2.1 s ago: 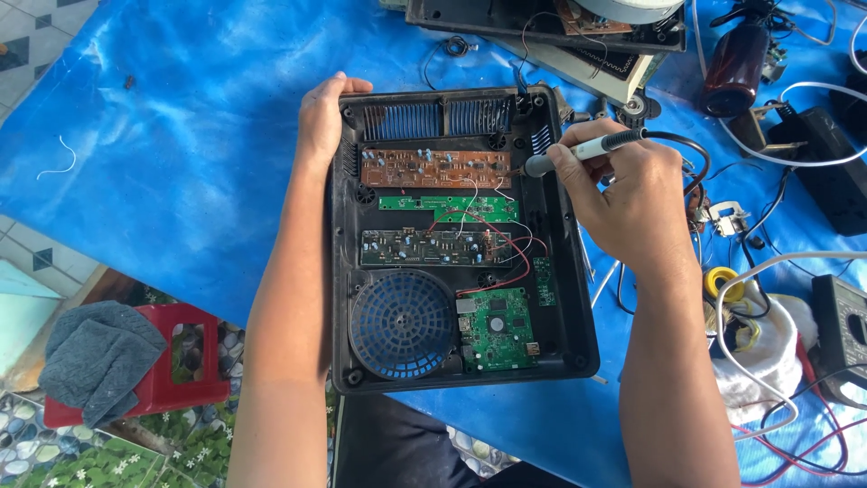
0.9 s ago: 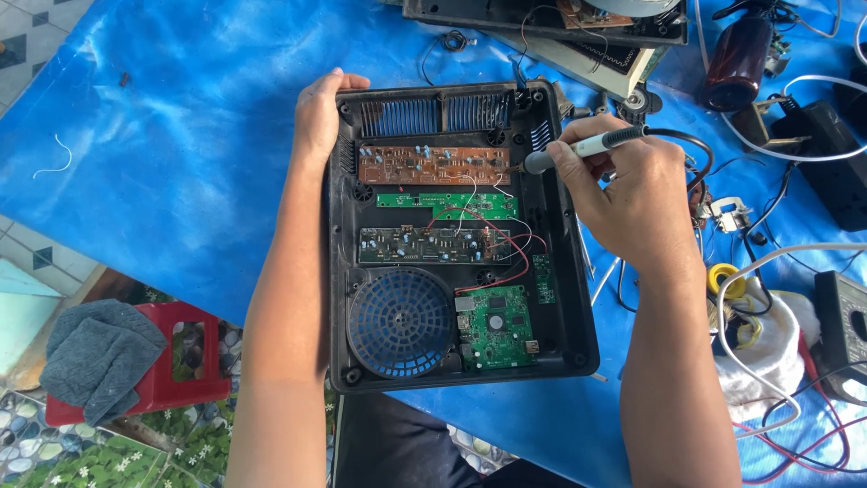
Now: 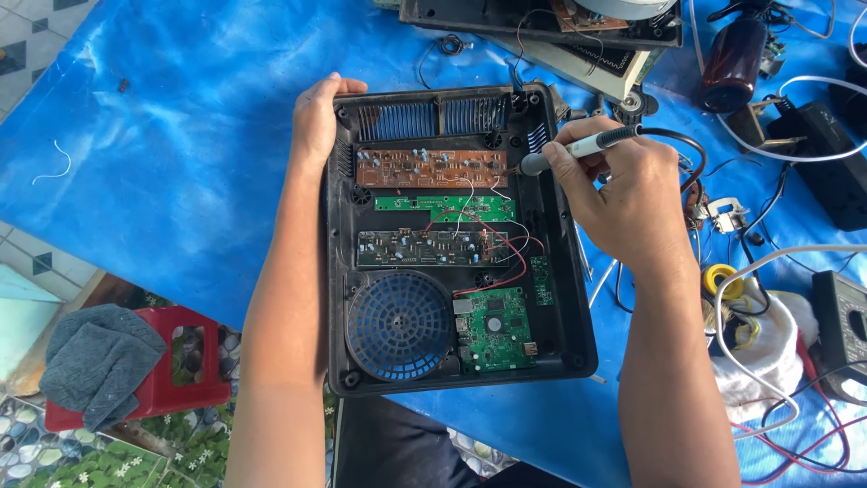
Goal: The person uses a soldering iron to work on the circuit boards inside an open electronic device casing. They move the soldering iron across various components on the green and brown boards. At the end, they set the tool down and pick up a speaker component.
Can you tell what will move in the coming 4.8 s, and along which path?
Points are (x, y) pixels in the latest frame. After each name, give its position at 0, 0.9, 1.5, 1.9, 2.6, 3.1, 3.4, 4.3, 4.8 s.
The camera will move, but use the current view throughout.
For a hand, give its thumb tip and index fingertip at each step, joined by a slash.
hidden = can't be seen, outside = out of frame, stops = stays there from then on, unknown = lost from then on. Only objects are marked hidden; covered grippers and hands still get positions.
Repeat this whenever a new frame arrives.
grey and white soldering iron: (578, 149) (578, 151) (578, 152) (578, 150) (577, 152) (578, 152) (579, 150) (603, 143) (537, 162)
right hand: (549, 150)/(556, 154) (547, 154)/(556, 163) (548, 153)/(556, 158) (549, 152)/(556, 158) (547, 154)/(555, 159) (548, 155)/(555, 159) (549, 152)/(558, 165) (572, 138)/(579, 139) (510, 165)/(517, 167)

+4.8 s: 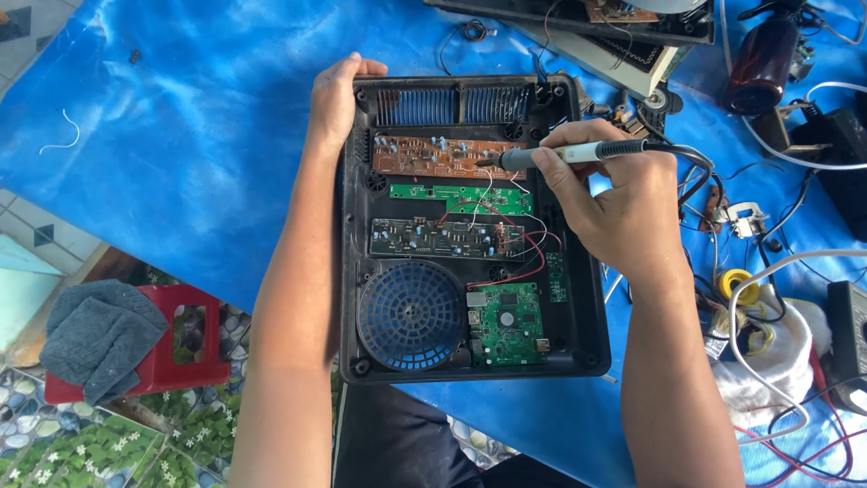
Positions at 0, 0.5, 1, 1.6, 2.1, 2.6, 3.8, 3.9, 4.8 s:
grey and white soldering iron: (569, 155) (568, 167) (518, 189) stops
right hand: (540, 156)/(546, 159) (535, 165)/(546, 172) (493, 194)/(497, 189) (492, 200)/(500, 208) (493, 200)/(498, 205) stops

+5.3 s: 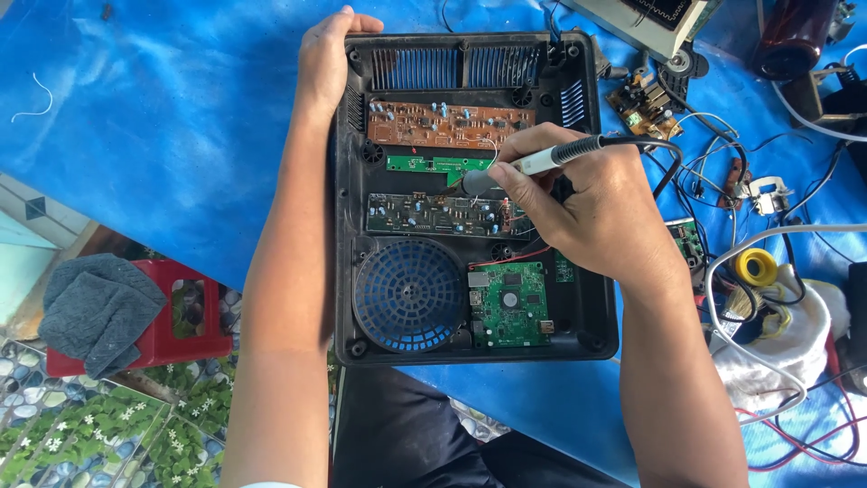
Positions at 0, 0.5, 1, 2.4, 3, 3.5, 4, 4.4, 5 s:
right hand: (501, 175)/(503, 179) (498, 175)/(499, 174) (498, 173)/(501, 178) (499, 180)/(509, 200) (500, 180)/(510, 197) (501, 183)/(514, 198) (499, 181)/(510, 195) stops

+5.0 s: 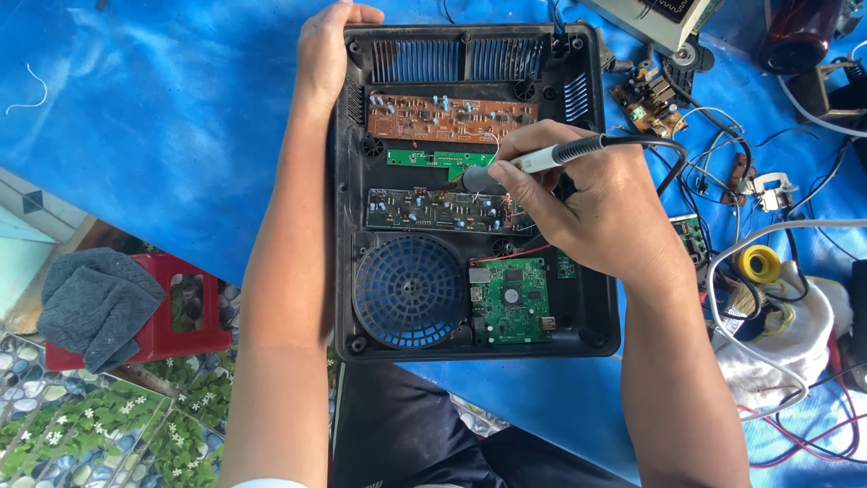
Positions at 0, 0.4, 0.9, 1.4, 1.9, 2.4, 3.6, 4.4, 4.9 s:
right hand: (501, 174)/(511, 183) (503, 173)/(508, 176) (502, 174)/(507, 175) (505, 176)/(516, 198) (503, 176)/(518, 198) (503, 175)/(512, 187) (500, 173)/(506, 175) (504, 173)/(510, 180) (506, 172)/(507, 166)

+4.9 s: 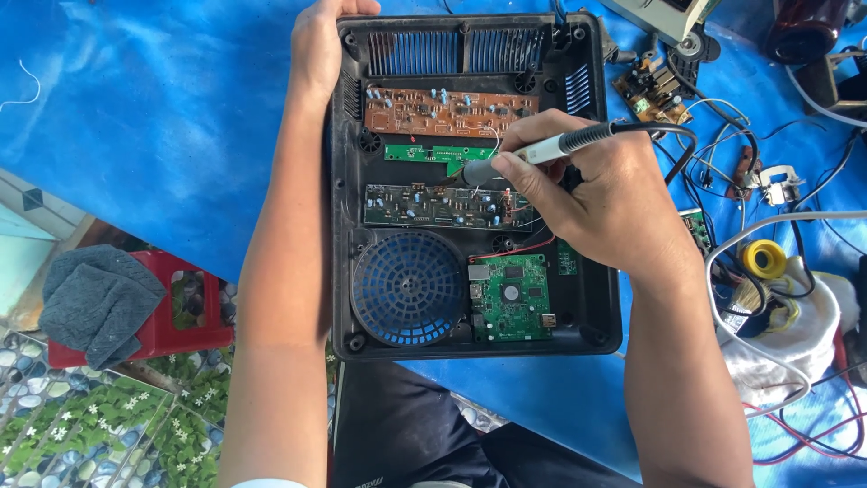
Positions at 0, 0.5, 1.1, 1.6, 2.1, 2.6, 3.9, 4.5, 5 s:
right hand: (504, 167)/(506, 160) (503, 171)/(512, 180) (502, 171)/(510, 181) (503, 170)/(508, 175) (500, 170)/(501, 167) (501, 171)/(506, 176) (504, 171)/(502, 166) (500, 171)/(522, 196) (501, 168)/(509, 185)

